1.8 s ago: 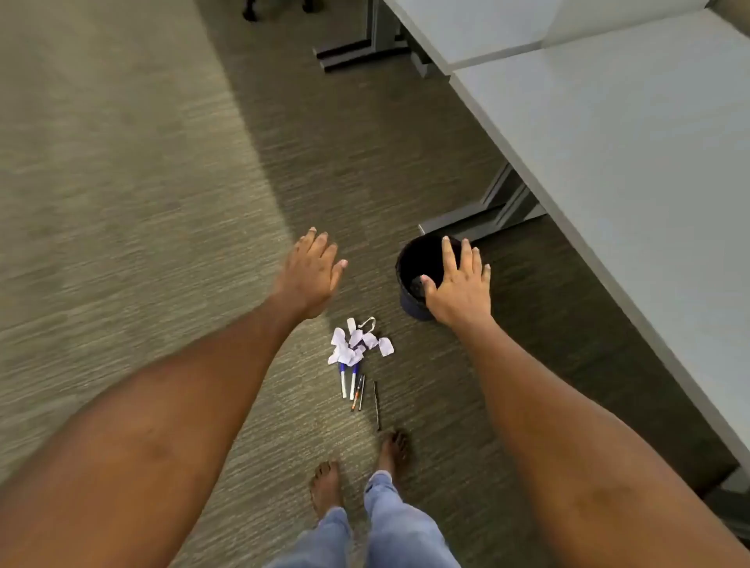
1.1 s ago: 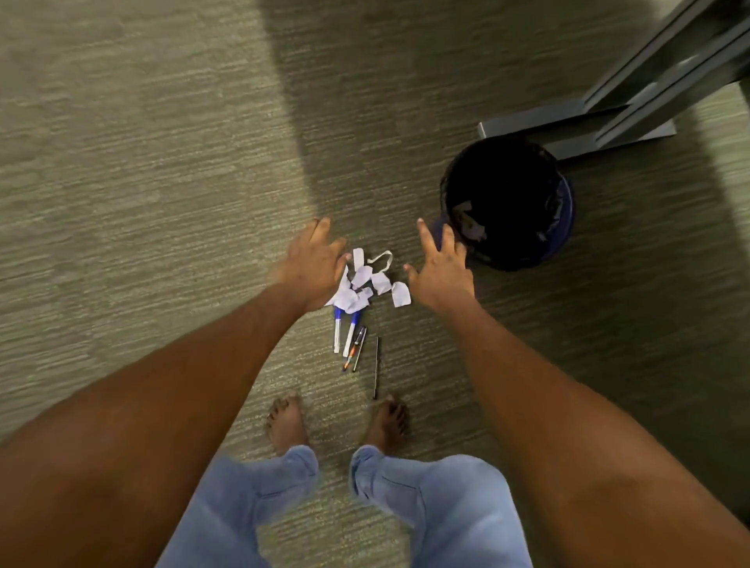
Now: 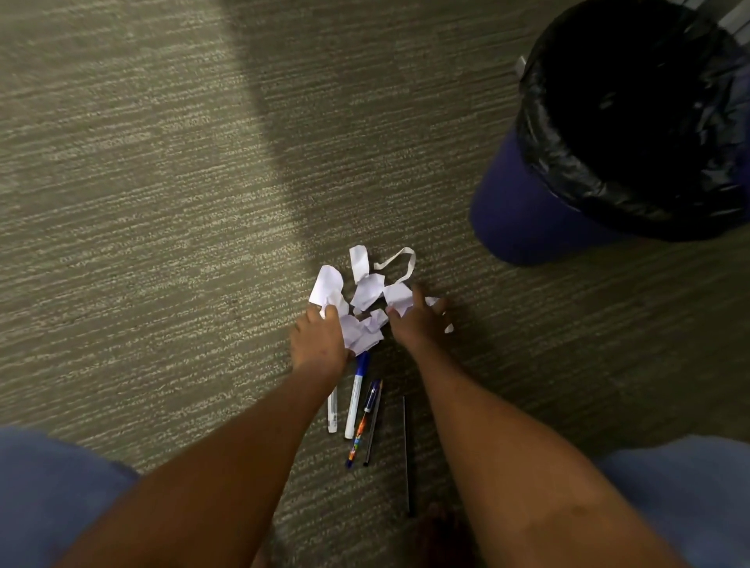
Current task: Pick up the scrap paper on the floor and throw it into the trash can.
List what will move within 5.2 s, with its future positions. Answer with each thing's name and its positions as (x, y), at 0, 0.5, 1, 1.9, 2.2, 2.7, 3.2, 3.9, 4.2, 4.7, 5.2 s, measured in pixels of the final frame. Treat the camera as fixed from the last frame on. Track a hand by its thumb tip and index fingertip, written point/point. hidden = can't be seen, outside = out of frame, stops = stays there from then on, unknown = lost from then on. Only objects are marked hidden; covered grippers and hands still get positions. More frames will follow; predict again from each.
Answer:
white paper scraps: (404, 300) (405, 309) (400, 281) (662, 67) (657, 91) hidden hidden hidden hidden hidden hidden
crumpled white paper scrap: (349, 329) (349, 326) (356, 291) (679, 30) (705, 38) hidden hidden hidden hidden hidden hidden
rounded white paper scrap: (328, 288) (328, 288) (328, 288) (328, 288) (328, 288) (328, 288) (328, 288) (333, 306) (335, 301) (336, 299) (337, 291)
small white paper scraps: (364, 281) (364, 281) (364, 281) (364, 281) (364, 281) (364, 281) (364, 281) (364, 281) (362, 281) (359, 274) (359, 267)
left hand: (349, 349)/(327, 310) (332, 329)/(329, 318) (336, 295)/(334, 290) (594, 64)/(596, 62) (615, 84)/(619, 66) (582, 49)/(596, 46) (461, 107)/(461, 100) (328, 291)/(316, 273) (335, 317)/(315, 283) (325, 303)/(317, 277) (332, 294)/(318, 275)
right hand: (389, 307)/(414, 286) (411, 319)/(419, 305) (412, 288)/(420, 273) (666, 86)/(681, 73) (671, 93)/(700, 73) (682, 55)/(695, 55) (503, 74)/(504, 89) (386, 281)/(372, 240) (373, 305)/(355, 258) (358, 285)/(358, 275) (366, 276)/(361, 271)

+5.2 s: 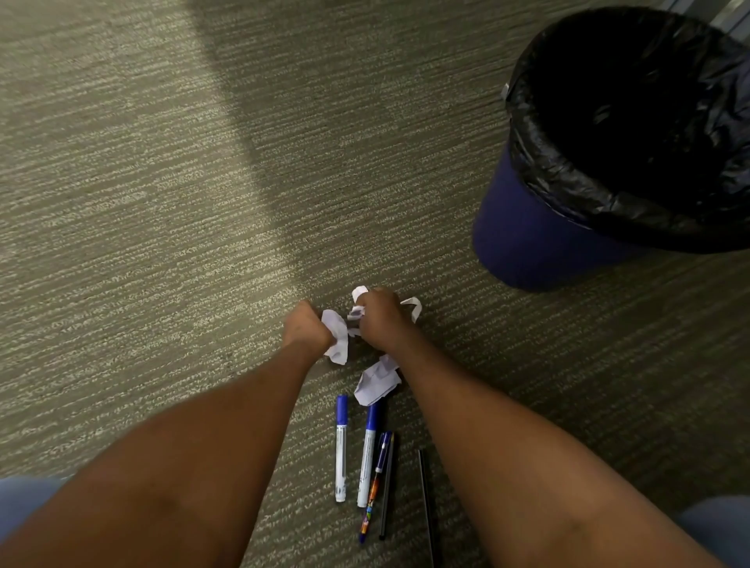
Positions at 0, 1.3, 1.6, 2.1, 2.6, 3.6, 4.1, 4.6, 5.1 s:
rounded white paper scrap: (335, 336) outside outside hidden hidden hidden hidden hidden hidden
small white paper scraps: (357, 308) (472, 49) (656, 56) hidden hidden hidden hidden hidden hidden
folded white paper scrap: (377, 381) (377, 381) (377, 381) (377, 381) (377, 381) (379, 378) (375, 369) (345, 173) (551, 50)
thin white paper strip: (416, 306) (416, 306) (416, 306) (416, 306) (416, 306) (377, 338) (380, 335) (387, 150) (624, 3)
left hand: (332, 339)/(316, 320) (434, 27)/(430, 35) (537, 29)/(524, 27) (570, 71)/(566, 52) (387, 234)/(370, 225) (363, 396)/(346, 385) (346, 374)/(342, 373) (316, 165)/(319, 156) (507, 62)/(519, 34)
right hand: (366, 317)/(361, 311) (460, 38)/(475, 62) (651, 36)/(658, 62) (682, 48)/(699, 39) (431, 232)/(431, 232) (386, 360)/(391, 332) (400, 335)/(397, 331) (401, 174)/(407, 161) (620, 42)/(630, 33)

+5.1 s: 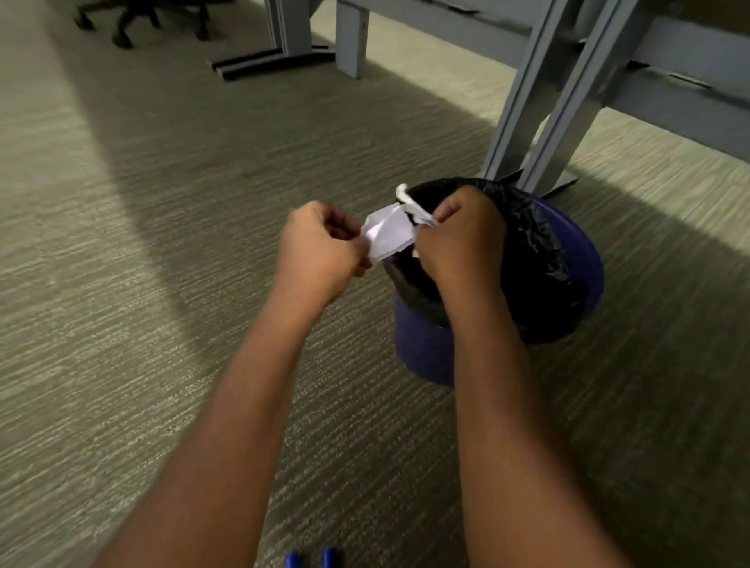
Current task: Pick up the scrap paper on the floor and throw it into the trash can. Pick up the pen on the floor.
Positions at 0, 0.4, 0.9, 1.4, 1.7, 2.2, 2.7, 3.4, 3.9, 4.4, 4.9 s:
folded white paper scrap: (387, 232) (432, 279) hidden hidden hidden hidden hidden hidden hidden hidden hidden
thin white paper strip: (416, 210) (464, 260) hidden hidden hidden hidden hidden hidden hidden hidden hidden
pair of blue-capped white markers: (312, 560) (312, 560) (312, 560) (312, 560) (312, 560) (312, 560) outside outside outside outside (247, 382)
colorful pen with purple cap: outside outside outside outside outside outside outside outside outside (346, 465) (335, 322)
pair of dark pencils: outside outside outside outside outside outside outside outside outside (351, 474) (369, 378)
left hand: (359, 244)/(358, 231) (421, 257)/(431, 249) (361, 330)/(349, 332) (333, 494)/(317, 489) (342, 527)/(320, 526) (313, 567)/(282, 562) outside outside outside (317, 515)/(318, 523) (296, 362)/(302, 355)
right hand: (428, 223)/(433, 218) (473, 258)/(505, 240) (391, 216)/(402, 233) (356, 404)/(360, 411) (366, 453)/(372, 445) (402, 566)/(411, 545) outside outside outside (354, 463)/(356, 460) (328, 331)/(351, 325)

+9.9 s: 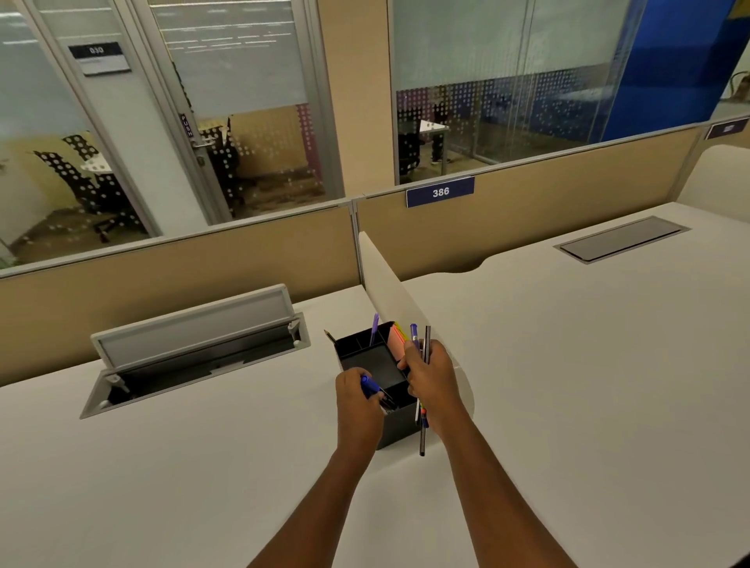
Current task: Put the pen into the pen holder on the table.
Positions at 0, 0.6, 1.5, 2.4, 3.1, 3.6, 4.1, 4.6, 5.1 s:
pair of blue-capped white markers: (376, 390) (370, 408) stops
colorful pen with purple cap: (417, 372) (402, 371) (346, 363) (361, 322) (365, 334) (367, 330) (370, 325) stops
pair of dark pencils: (424, 390) (407, 391) (376, 390) (407, 365) (389, 353) (372, 324) (348, 304) (347, 317) (338, 327)
left hand: (378, 394)/(371, 375) (366, 377)/(362, 367) (339, 337)/(341, 341) (359, 319)/(357, 313) (367, 338)/(364, 334) (315, 326)/(314, 325) (278, 363)/(280, 363) (278, 376)/(278, 375) (265, 383)/(265, 383)
right hand: (407, 337)/(408, 348) (406, 339)/(390, 346) (366, 348)/(352, 354) (407, 318)/(402, 324) (383, 332)/(377, 325) (365, 299)/(355, 299) (339, 286)/(332, 292) (334, 315)/(329, 319) (329, 325)/(331, 337)

